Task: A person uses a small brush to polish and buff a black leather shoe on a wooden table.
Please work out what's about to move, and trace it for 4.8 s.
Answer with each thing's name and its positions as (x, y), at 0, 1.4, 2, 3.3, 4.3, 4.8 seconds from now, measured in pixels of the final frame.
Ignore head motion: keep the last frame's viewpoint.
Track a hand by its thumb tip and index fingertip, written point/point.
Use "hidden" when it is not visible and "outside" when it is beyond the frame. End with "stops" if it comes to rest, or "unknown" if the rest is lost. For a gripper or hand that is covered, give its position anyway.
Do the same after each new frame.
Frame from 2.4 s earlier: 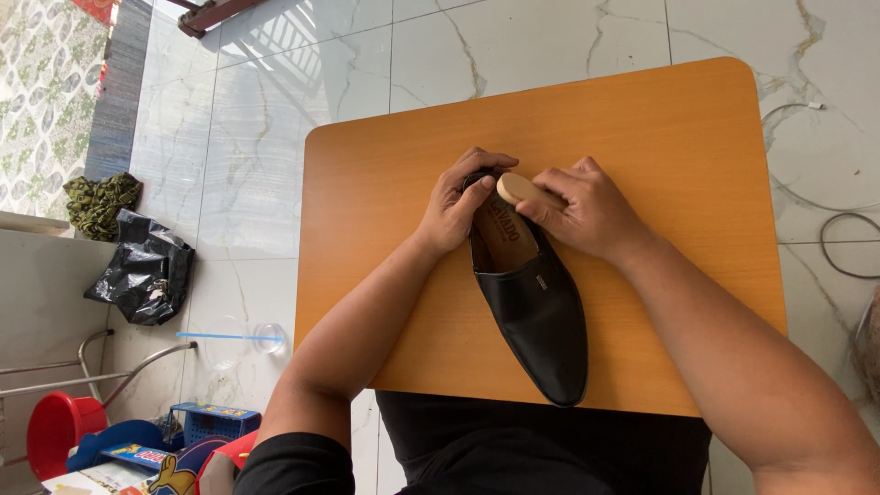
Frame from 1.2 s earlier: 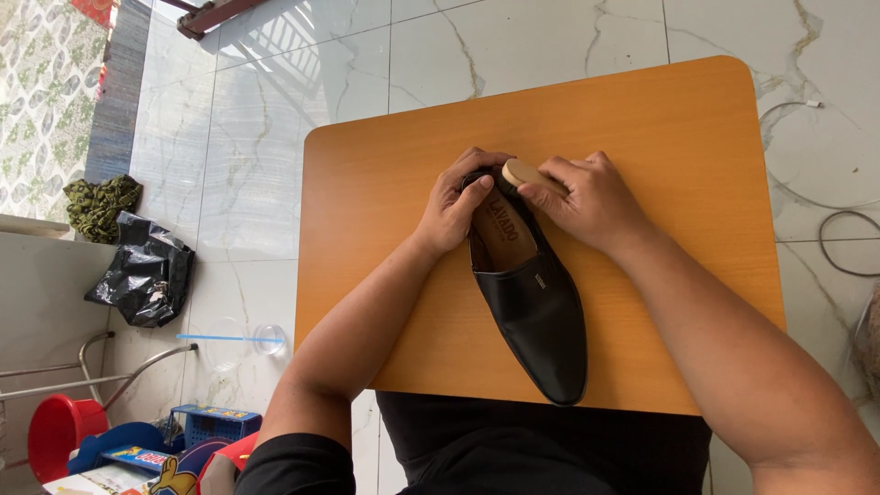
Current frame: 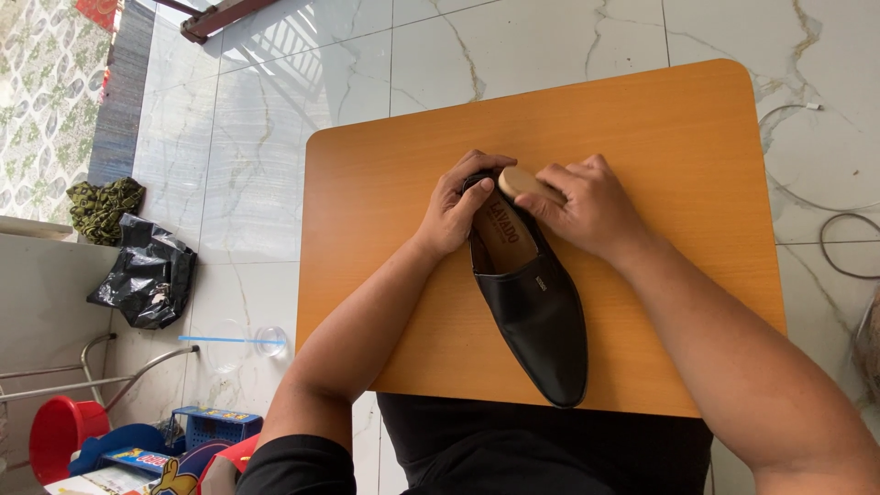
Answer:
right hand: (519, 201)/(541, 195) (516, 208)/(538, 201) (520, 210)/(535, 205) (525, 197)/(545, 191) (518, 209)/(540, 204) (516, 220)/(534, 208)

